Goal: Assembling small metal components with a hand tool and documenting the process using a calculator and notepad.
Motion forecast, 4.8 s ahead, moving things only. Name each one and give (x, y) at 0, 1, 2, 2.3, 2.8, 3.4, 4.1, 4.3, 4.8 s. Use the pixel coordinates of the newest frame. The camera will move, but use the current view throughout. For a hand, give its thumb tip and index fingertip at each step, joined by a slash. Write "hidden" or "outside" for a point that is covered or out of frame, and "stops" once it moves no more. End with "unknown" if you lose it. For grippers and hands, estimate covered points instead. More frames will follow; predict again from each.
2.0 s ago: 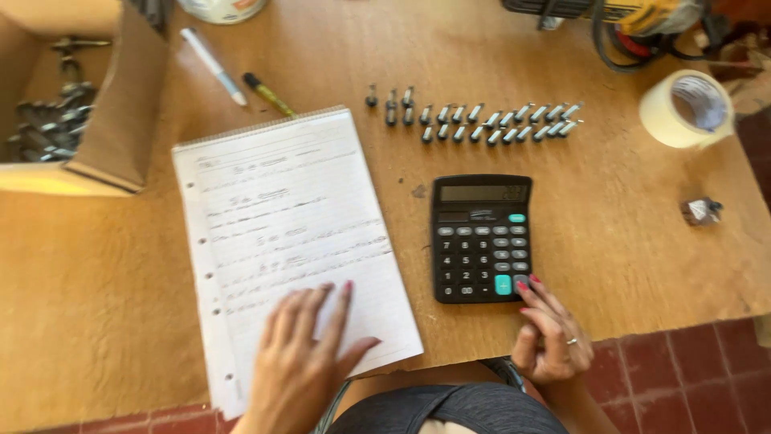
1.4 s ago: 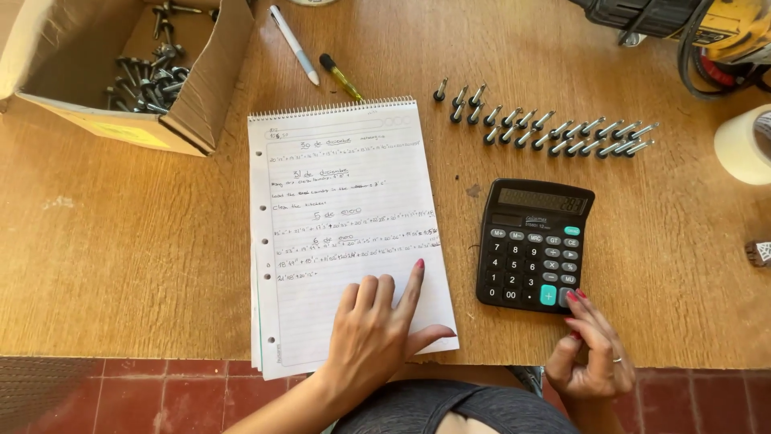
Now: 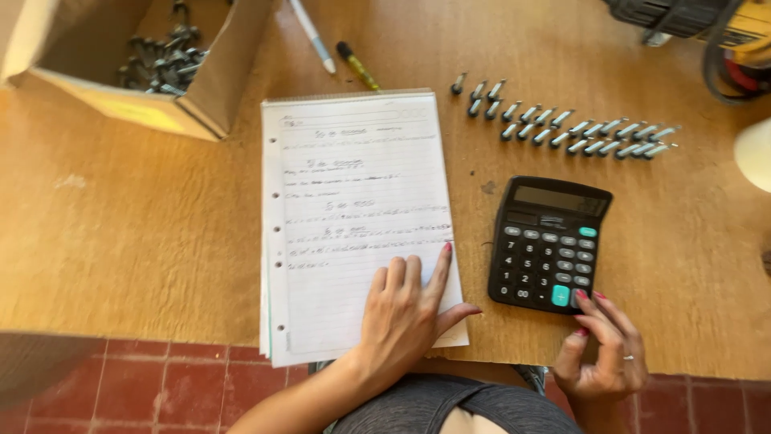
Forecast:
black desk calculator: (549, 245) (549, 245) (549, 245) (549, 245) (549, 245) (549, 245) (542, 258) (540, 263) (534, 257)
left hand: (480, 308)/(448, 245) (476, 306)/(441, 250) (473, 299)/(445, 252) (472, 299)/(447, 252) (471, 298)/(447, 252) (471, 299)/(446, 252) (488, 308)/(479, 267) (486, 308)/(478, 268) (438, 323)/(427, 264)
right hand: (591, 326)/(580, 316) (571, 327)/(578, 317) (571, 354)/(581, 340) (568, 345)/(576, 333) (573, 330)/(574, 325) (583, 329)/(584, 319) (614, 226)/(612, 199) (615, 230)/(613, 202) (607, 219)/(599, 194)

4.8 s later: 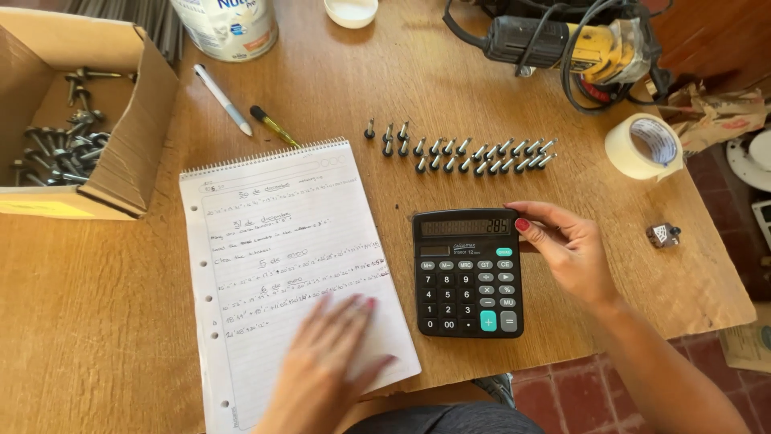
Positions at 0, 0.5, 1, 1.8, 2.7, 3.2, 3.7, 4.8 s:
black desk calculator: (467, 272) (392, 231) (309, 267) (304, 273) (308, 271) (302, 279) (294, 287) hidden
white spiral notepad: (295, 283) (295, 283) (295, 283) (288, 296) (286, 295) (288, 305) (271, 305) hidden
left hand: (391, 355)/(370, 300) (236, 376)/(212, 336) (219, 386)/(207, 343) (222, 362)/(238, 342) (220, 360)/(223, 332) (217, 363)/(203, 336) (235, 387)/(231, 344) unknown
right hand: (518, 227)/(508, 207) (437, 170)/(427, 152) (354, 211)/(343, 185) (412, 261)/(390, 247) (412, 269)/(389, 254) (413, 271)/(390, 258) (424, 278)/(396, 259) (506, 238)/(480, 214)

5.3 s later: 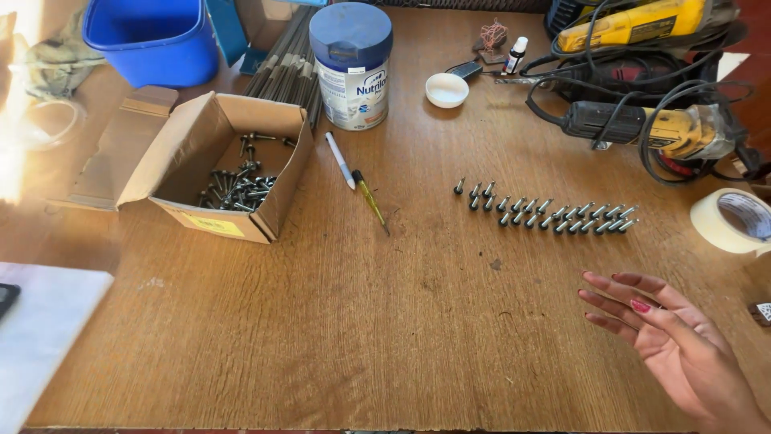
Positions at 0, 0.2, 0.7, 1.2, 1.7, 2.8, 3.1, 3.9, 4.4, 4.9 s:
yellow screwdriver with black cap: (370, 199) (370, 199) (370, 199) (376, 185) (642, 333) (628, 259) (616, 281) (560, 312) (559, 315) (577, 318)
metal screw with black washer: (459, 187) (459, 187) (459, 187) (459, 187) (459, 187) (432, 216) (459, 267) (481, 277) (481, 282) (469, 275)
right hand: (643, 308)/(614, 282) (644, 313)/(615, 288) (618, 304)/(594, 279) (566, 310)/(546, 296) (608, 288)/(520, 307) (594, 238)/(561, 229) (557, 258)/(552, 252) (495, 291)/(491, 280) (490, 303)/(483, 293) (516, 290)/(493, 271)

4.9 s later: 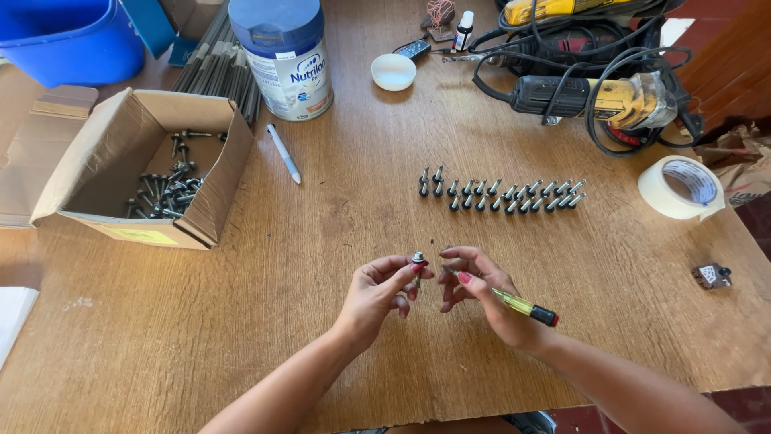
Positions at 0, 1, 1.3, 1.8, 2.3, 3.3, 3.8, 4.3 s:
yellow screwdriver with black cap: (512, 301) (513, 311) (507, 320) (503, 321) stops
metal screw with black washer: (418, 262) (427, 278) (433, 283) (433, 286) stops
left hand: (419, 267)/(423, 264) (429, 286)/(430, 286) (435, 292)/(435, 292) (437, 296)/(434, 299) (435, 294)/(431, 299) (432, 296)/(428, 299) (433, 299)/(430, 302) (434, 303)/(425, 308)
right hand: (462, 274)/(442, 256) (445, 293)/(453, 289) (442, 299)/(453, 297) (440, 298)/(451, 299) (440, 298)/(451, 301) (437, 298)/(444, 300) (436, 300)/(445, 301) (439, 307)/(445, 301)

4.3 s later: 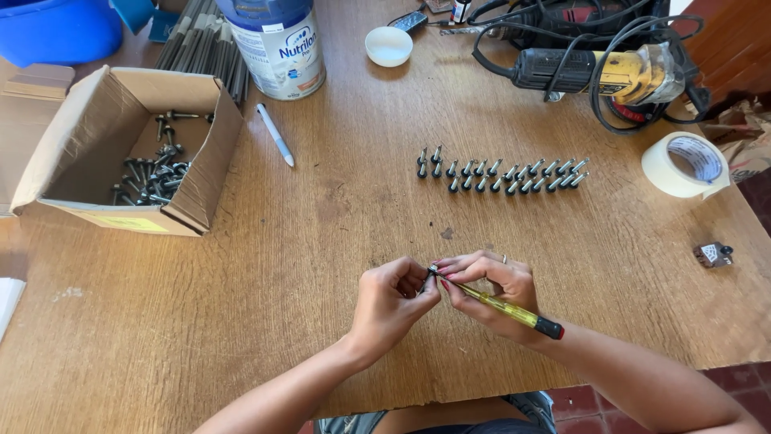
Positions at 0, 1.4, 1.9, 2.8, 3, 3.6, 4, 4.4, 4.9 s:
left hand: (436, 286)/(427, 291) (433, 275)/(436, 273) (433, 277)/(433, 273) (433, 279)/(434, 276) (432, 278)/(437, 278) (431, 273)/(435, 273) (432, 273)/(435, 268) (435, 275)/(437, 271) (437, 278)/(437, 275)

